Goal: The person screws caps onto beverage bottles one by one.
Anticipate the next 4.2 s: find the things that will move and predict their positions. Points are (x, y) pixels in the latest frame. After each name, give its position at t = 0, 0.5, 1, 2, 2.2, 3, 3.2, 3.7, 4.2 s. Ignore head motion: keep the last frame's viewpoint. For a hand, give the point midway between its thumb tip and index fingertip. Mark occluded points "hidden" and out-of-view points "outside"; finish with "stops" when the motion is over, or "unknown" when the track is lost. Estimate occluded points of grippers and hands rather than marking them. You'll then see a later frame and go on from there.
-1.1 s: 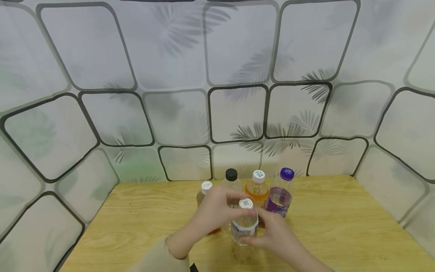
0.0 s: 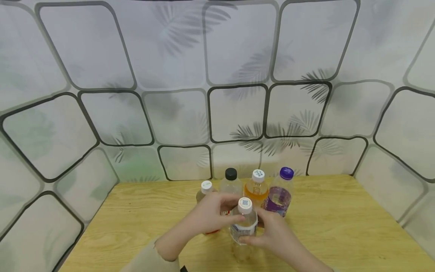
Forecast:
clear water bottle with white cap: (244, 226) (244, 226) (243, 226) (245, 227) (248, 229) (271, 236) (278, 235) (292, 228) (302, 220)
left hand: (247, 210) (241, 214) (236, 224) (238, 230) (241, 232) (264, 238) (268, 239) (280, 230) (285, 226)
right hand: (239, 222) (239, 225) (238, 225) (240, 227) (242, 229) (266, 238) (273, 238) (288, 232) (298, 222)

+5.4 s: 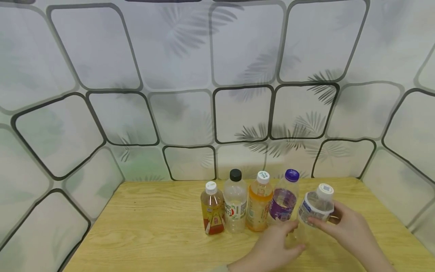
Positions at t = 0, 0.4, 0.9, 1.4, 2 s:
clear water bottle with white cap: (315, 209) (312, 206) (310, 202) (309, 198) (308, 197)
right hand: (313, 209) (310, 206) (308, 203) (308, 199) (307, 196)

